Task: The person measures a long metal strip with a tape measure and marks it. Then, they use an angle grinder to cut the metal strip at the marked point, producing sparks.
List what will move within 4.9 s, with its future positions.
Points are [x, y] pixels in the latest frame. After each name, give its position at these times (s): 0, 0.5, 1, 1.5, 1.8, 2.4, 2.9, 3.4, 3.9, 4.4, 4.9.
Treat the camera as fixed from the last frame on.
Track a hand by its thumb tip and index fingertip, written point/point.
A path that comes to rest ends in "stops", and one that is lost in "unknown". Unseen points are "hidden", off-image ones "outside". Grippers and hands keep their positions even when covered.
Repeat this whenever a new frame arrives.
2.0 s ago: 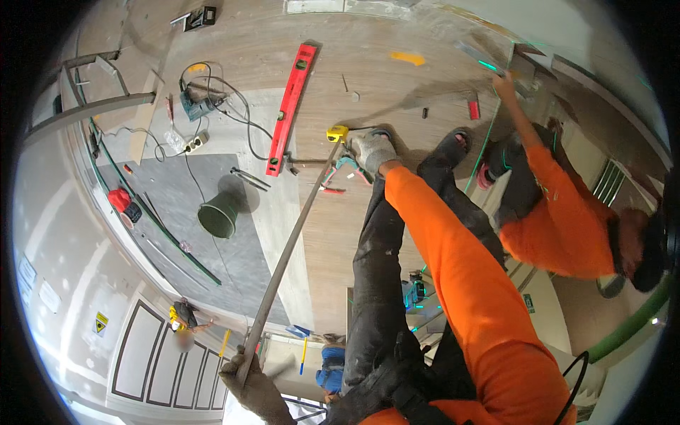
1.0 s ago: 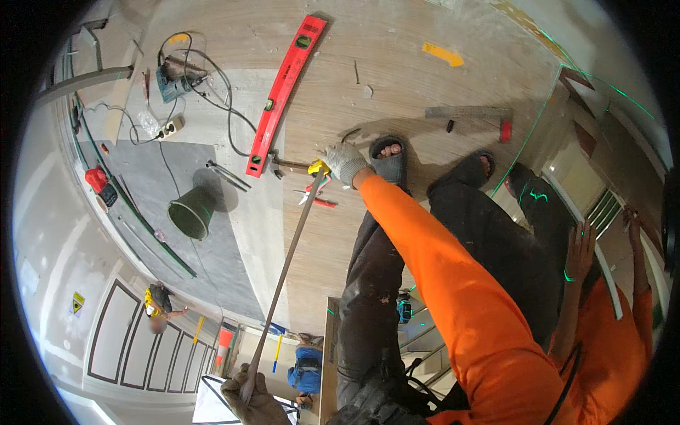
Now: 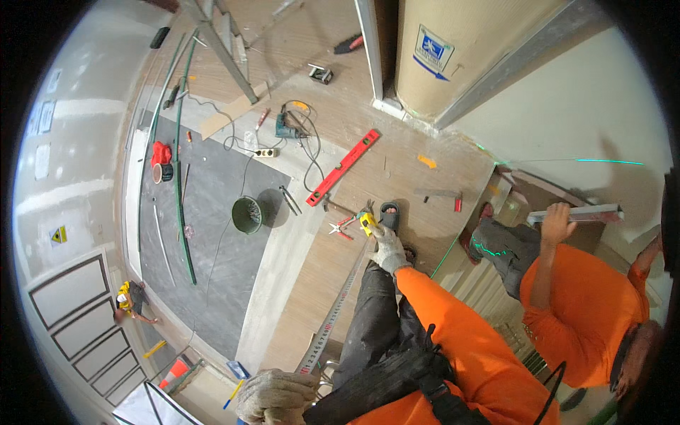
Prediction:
yellow tape measure: [367, 222] [357, 371] [283, 383] [217, 375] [220, 360] [200, 342] [231, 352] [187, 327] [190, 325] [193, 323] [215, 339]
right hand: [370, 255]/[372, 224] [369, 318]/[366, 300] [312, 343]/[303, 331] [225, 379]/[220, 361] [218, 371]/[219, 356] [188, 322]/[194, 314] [286, 345]/[296, 340] [254, 352]/[262, 348] [258, 368]/[267, 365] [257, 348]/[265, 344] [207, 294]/[214, 288]

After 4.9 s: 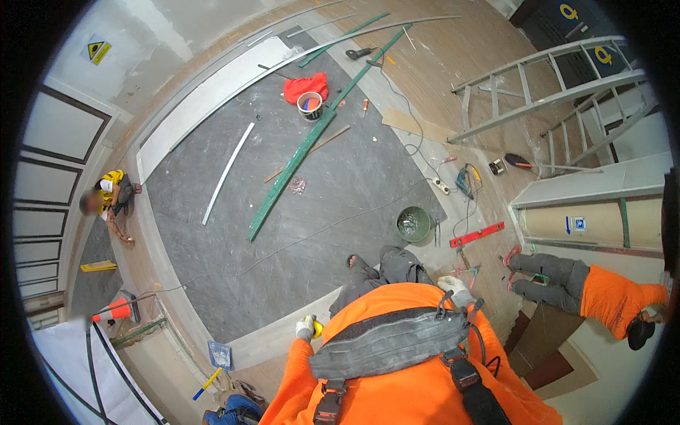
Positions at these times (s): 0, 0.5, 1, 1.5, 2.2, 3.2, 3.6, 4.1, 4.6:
yellow tape measure: [317, 328] [313, 295] [313, 226] [321, 184] [315, 83] [321, 61] [311, 33] [334, 23] [328, 33]
long silver metal strip: [278, 66] [278, 66] [278, 66] [278, 66] [278, 66] [278, 66] [278, 66] [278, 66] [314, 52]
left hand: [314, 315]/[312, 318] [307, 280]/[308, 284] [306, 210]/[309, 216] [314, 168]/[314, 179] [312, 71]/[310, 82] [317, 53]/[317, 61] [307, 28]/[306, 36] [332, 18]/[331, 26] [330, 30]/[326, 35]
right hand: [439, 283]/[437, 280] [424, 263]/[425, 262] [428, 160]/[428, 160] [421, 124]/[421, 127] [432, 90]/[432, 96] [383, 27]/[384, 31] [377, 26]/[378, 30] [361, 32]/[362, 35] [330, 49]/[325, 47]

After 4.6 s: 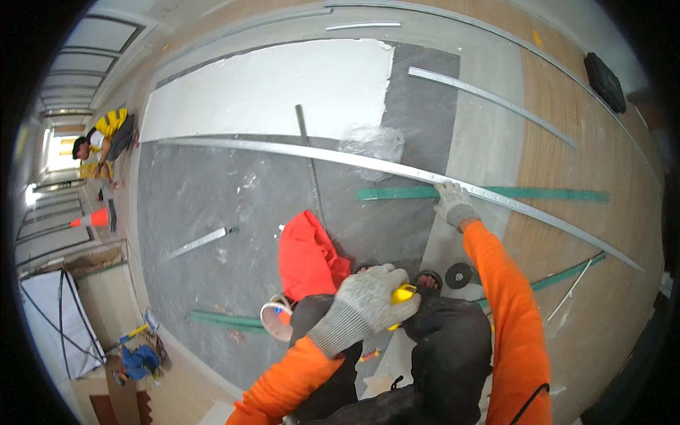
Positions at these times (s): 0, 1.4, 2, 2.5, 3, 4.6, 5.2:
yellow tape measure: [401, 301] [356, 214] [367, 218] [410, 225] [407, 221] [400, 258] [396, 267]
long silver metal strip: [409, 172] [458, 175] [440, 180] [475, 192] stops
left hand: [414, 299]/[398, 285] [368, 209]/[361, 197] [380, 210]/[374, 198] [417, 236]/[413, 214] [403, 228]/[409, 208] [416, 245]/[422, 246] [420, 264]/[413, 263]
right hand: [437, 206]/[438, 186] [490, 191]/[489, 182] [508, 213]/[510, 201] [409, 223]/[411, 220] [404, 226]/[411, 218] [420, 248]/[415, 240] [447, 225]/[445, 218]

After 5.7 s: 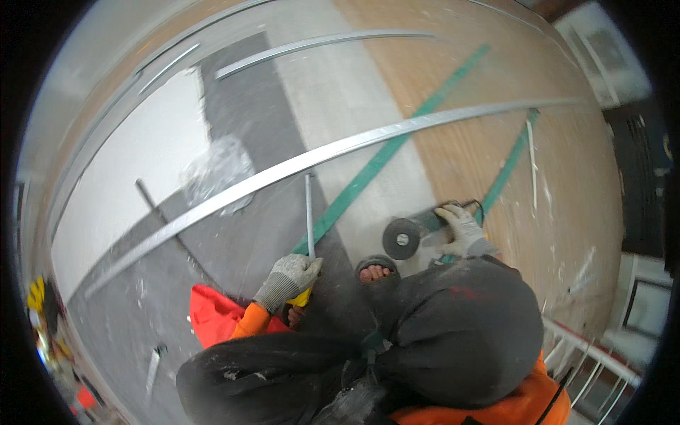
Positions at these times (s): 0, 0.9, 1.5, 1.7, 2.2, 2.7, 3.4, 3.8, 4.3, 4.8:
yellow tape measure: [302, 296] [192, 227] [172, 211] [220, 170] [374, 158] [401, 148] [363, 170] [363, 176] [372, 174] [390, 172]
angle grinder: [425, 224] [532, 195] [524, 213] [534, 200] [585, 156] stops
left hand: [322, 261]/[310, 273] [191, 181]/[199, 202] [182, 156]/[180, 183] [249, 113]/[228, 143] [423, 126]/[385, 131] [416, 145]/[404, 151] [376, 167]/[367, 180] [400, 159]/[387, 171] [405, 153]/[388, 170] [423, 149]/[410, 164]
right hand: [442, 241]/[440, 210] [521, 211]/[536, 212] [512, 222]/[524, 228] [522, 195]/[532, 197] [409, 97]/[394, 101] [438, 71]/[421, 87] [528, 89]/[513, 86] [457, 124]/[449, 134] [500, 115]/[489, 123] [434, 140]/[426, 141]

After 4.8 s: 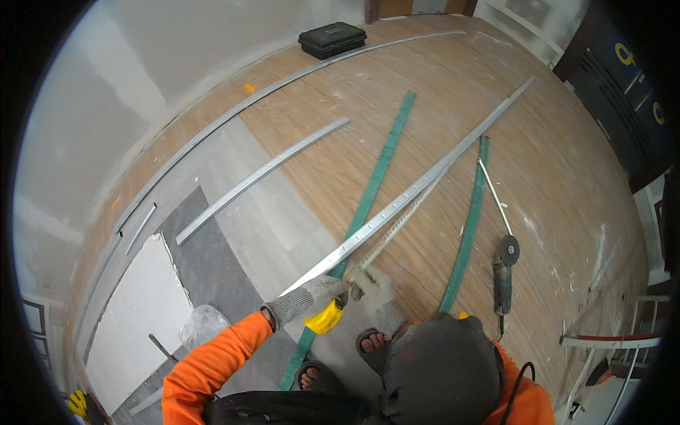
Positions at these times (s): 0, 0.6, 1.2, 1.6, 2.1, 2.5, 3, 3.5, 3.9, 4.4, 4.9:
yellow tape measure: [325, 318] [297, 337] [323, 338] [320, 334] [320, 342] [340, 333] [323, 342] [323, 338] [324, 335] [326, 324] [339, 314]
left hand: [349, 286]/[344, 302] [328, 316]/[320, 328] [355, 307]/[345, 328] [354, 318]/[351, 320] [354, 310]/[344, 333] [369, 297]/[358, 321] [354, 309]/[347, 329] [354, 302]/[348, 324] [355, 298]/[349, 321] [361, 284]/[355, 305] [372, 273]/[364, 295]
right hand: [361, 266]/[357, 268] [462, 175]/[459, 182] [446, 205]/[440, 216] [446, 219]/[438, 230] [481, 180]/[475, 188] [457, 203]/[449, 215] [482, 158]/[476, 169] [491, 138]/[485, 146] [488, 138]/[482, 145] [487, 135]/[484, 144] [497, 127]/[490, 138]

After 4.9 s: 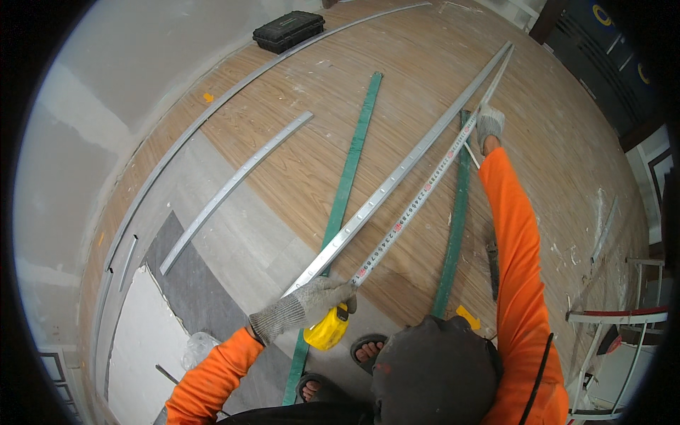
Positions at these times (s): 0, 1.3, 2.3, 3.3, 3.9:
yellow tape measure: [326, 329] [324, 331] [306, 326] [258, 353] [255, 348]
left hand: [353, 288]/[347, 311] [351, 289]/[346, 312] [322, 298]/[323, 310] [270, 328]/[274, 335] [267, 324]/[270, 334]
right hand: [481, 100]/[473, 113] [473, 106]/[467, 114] [427, 155]/[432, 158] [346, 244]/[335, 227] [309, 294]/[290, 280]

